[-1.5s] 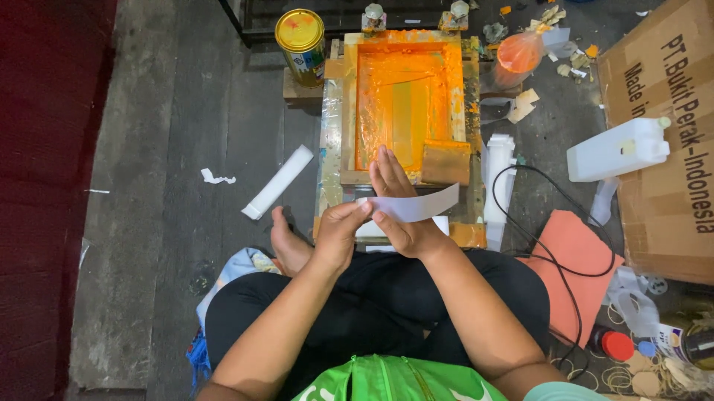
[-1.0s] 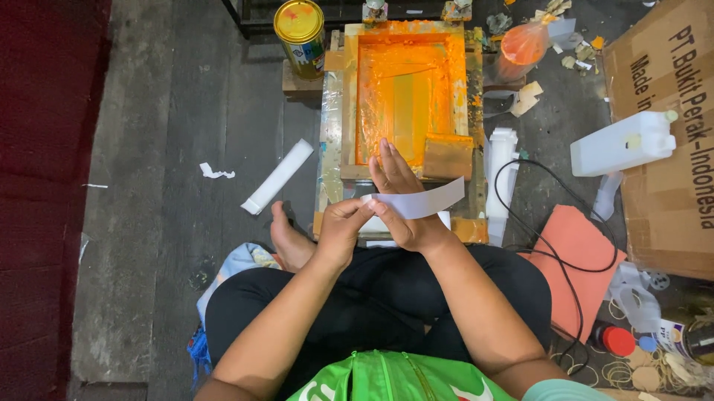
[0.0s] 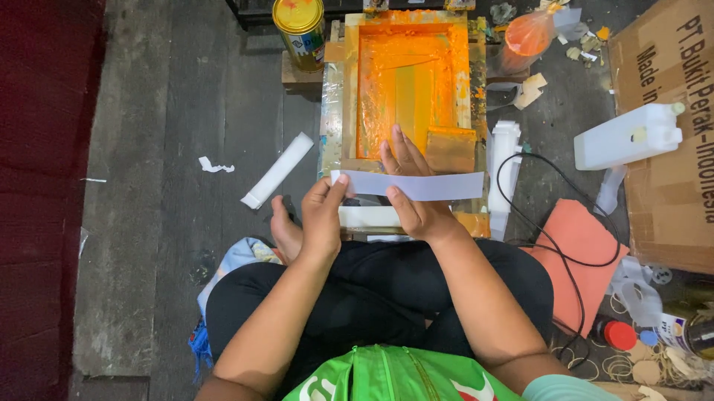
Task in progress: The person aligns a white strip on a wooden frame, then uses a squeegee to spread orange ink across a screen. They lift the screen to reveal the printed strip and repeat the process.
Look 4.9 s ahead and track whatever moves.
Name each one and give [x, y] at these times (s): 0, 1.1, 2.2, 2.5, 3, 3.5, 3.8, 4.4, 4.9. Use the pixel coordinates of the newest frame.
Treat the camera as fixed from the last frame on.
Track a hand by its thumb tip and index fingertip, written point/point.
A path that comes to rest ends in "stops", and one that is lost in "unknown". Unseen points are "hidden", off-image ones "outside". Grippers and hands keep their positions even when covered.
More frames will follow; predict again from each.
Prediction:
translucent white strip: [408, 187] [366, 172] [344, 164] [347, 162] [330, 175] [339, 186] [334, 184] [342, 177] [353, 170]
left hand: [341, 177]/[346, 191] [304, 164]/[316, 171] [283, 161]/[292, 161] [275, 161]/[287, 156] [328, 176]/[331, 151] [366, 190]/[365, 166] [367, 187]/[367, 165] [351, 181]/[352, 162] [343, 178]/[344, 165]
right hand: [388, 189]/[377, 143] [399, 184]/[388, 137] [403, 171]/[395, 156] [408, 167]/[402, 154] [387, 182]/[386, 167] [368, 201]/[371, 199] [368, 199]/[373, 200] [382, 179]/[391, 185] [416, 160]/[420, 161]

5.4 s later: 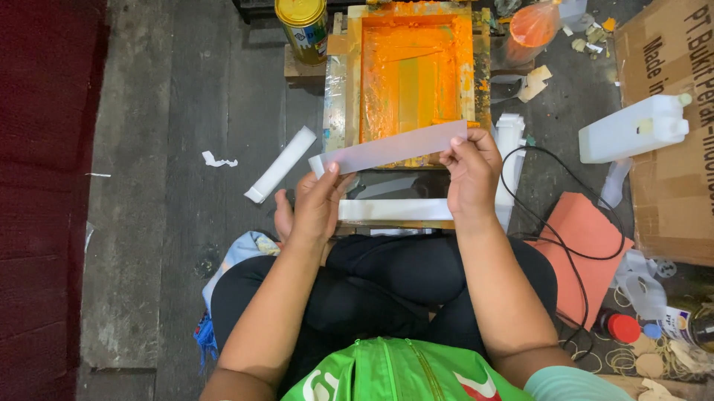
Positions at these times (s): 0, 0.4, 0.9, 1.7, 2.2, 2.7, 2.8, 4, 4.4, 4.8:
translucent white strip: [388, 149] [393, 144] [392, 143] [391, 149] [396, 146] [425, 174] [434, 182] [395, 178] [367, 174] [355, 168]
left hand: [333, 168]/[342, 161] [324, 161]/[325, 151] [321, 161]/[319, 153] [316, 164]/[321, 150] [329, 162]/[321, 150] [357, 176]/[350, 165] [365, 181]/[359, 171] [331, 173]/[325, 170] [309, 167]/[294, 165] [298, 161]/[280, 161]
right hand: [456, 139]/[461, 138] [460, 138]/[466, 131] [460, 140]/[462, 136] [441, 144]/[459, 129] [453, 140]/[454, 116] [393, 176]/[384, 150] [386, 180]/[375, 159] [388, 179]/[378, 162] [386, 179]/[378, 161] [391, 175]/[384, 156]

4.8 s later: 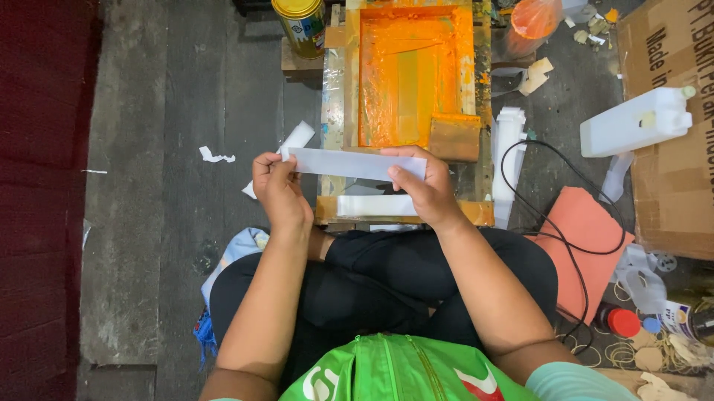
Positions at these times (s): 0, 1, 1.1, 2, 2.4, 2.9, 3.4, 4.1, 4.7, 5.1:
translucent white strip: [354, 164] [339, 162] [338, 169] [342, 165] [358, 155] [368, 152] [368, 152] [389, 147] [415, 148] [411, 162]
left hand: [295, 157]/[277, 157] [339, 167]/[337, 138] [359, 175]/[353, 148] [350, 165]/[341, 149] [322, 151]/[315, 137] [320, 151]/[317, 140] [321, 152]/[317, 142] [340, 157]/[333, 150] [385, 197]/[383, 181] [405, 217]/[406, 202]
right hand: [390, 170]/[383, 151] [399, 166]/[388, 146] [393, 170]/[382, 151] [383, 178]/[386, 165] [398, 165]/[404, 156] [409, 161]/[414, 154] [392, 170]/[399, 156] [406, 154]/[411, 150] [428, 138]/[432, 143] [414, 144]/[417, 147]

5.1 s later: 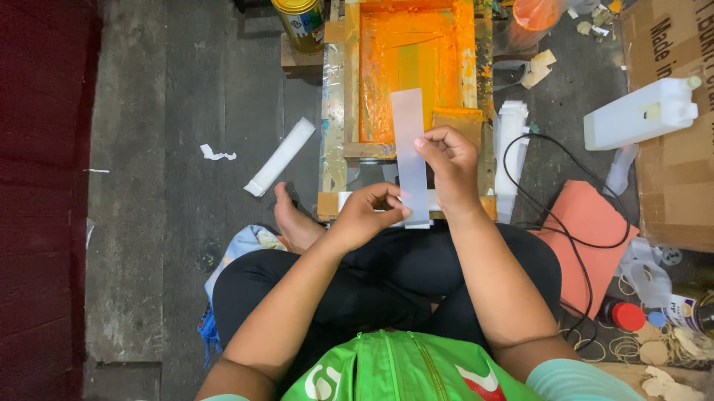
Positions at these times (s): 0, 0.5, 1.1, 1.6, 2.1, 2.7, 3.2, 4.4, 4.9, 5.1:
translucent white strip: [412, 158] [397, 177] [395, 201] [401, 180] [401, 113] [403, 113] [405, 112] hidden hidden hidden
wooden screen frame with orange ink: [409, 75] [409, 75] [419, 75] [439, 58] [425, 16] [415, 20] [411, 22] [408, 65] [402, 61] [401, 60]
wooden squeegee: [459, 127] [459, 127] [471, 140] [508, 103] [508, 29] [491, 15] [483, 19] [464, 128] [451, 149] [451, 153]
left hand: [406, 214]/[407, 198] [385, 212]/[388, 195] [374, 226]/[381, 211] [382, 204]/[392, 187] [403, 167]/[394, 141] [418, 171]/[402, 138] [419, 176]/[407, 142] [371, 148]/[353, 115] [367, 157]/[349, 134] [367, 162]/[348, 138]
right hand: [414, 140]/[418, 143] [422, 158]/[425, 112] [431, 156]/[429, 123] [449, 114]/[455, 94] [439, 69]/[444, 47] [430, 76]/[432, 60] [430, 80]/[438, 54] [419, 156]/[414, 99] [415, 156]/[431, 102] [415, 157]/[430, 103]

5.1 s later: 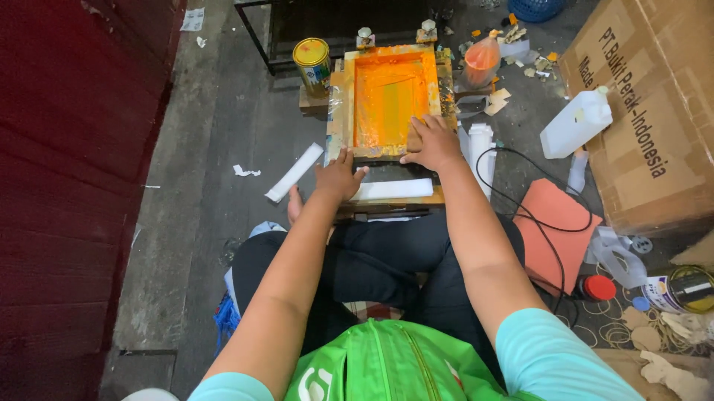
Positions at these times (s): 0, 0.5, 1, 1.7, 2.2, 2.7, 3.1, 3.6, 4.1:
wooden squeegee: [426, 138] [425, 142] [424, 144] [422, 153] [426, 153] [422, 156] [423, 133] [397, 101] [396, 116]
left hand: [365, 167]/[350, 153] [369, 168]/[351, 153] [368, 168]/[351, 152] [374, 174]/[351, 152] [372, 182]/[353, 151] [367, 185]/[348, 153] [369, 172]/[350, 154] [367, 133]/[348, 118] [370, 149]/[348, 134]
right hand: [404, 161]/[413, 119] [404, 161]/[412, 127] [404, 162]/[410, 130] [404, 166]/[407, 137] [410, 168]/[412, 136] [413, 172]/[408, 138] [415, 142]/[419, 137] [401, 111]/[390, 95] [402, 123]/[388, 108]

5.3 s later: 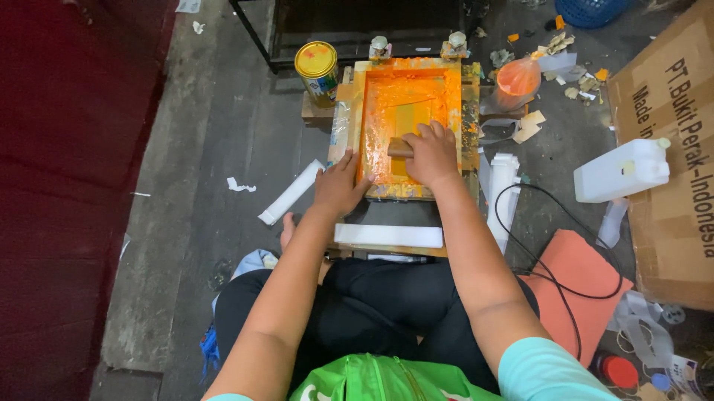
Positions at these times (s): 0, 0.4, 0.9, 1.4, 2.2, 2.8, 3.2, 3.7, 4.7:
wooden squeegee: [411, 148] [407, 167] [407, 165] [407, 140] [406, 172] [411, 145] [408, 145] [409, 164] [407, 132]
left hand: [373, 176]/[356, 155] [372, 210]/[355, 183] [374, 206]/[355, 182] [372, 173]/[354, 154] [376, 209]/[357, 182] [371, 177]/[354, 156] [371, 162]/[354, 143] [374, 199]/[358, 174] [372, 168]/[355, 151]
right hand: [411, 158]/[405, 141] [413, 174]/[402, 159] [413, 172]/[403, 167] [412, 152]/[404, 132] [410, 178]/[402, 167] [415, 154]/[403, 139] [409, 156]/[401, 137] [409, 169]/[402, 158] [409, 142]/[398, 126]

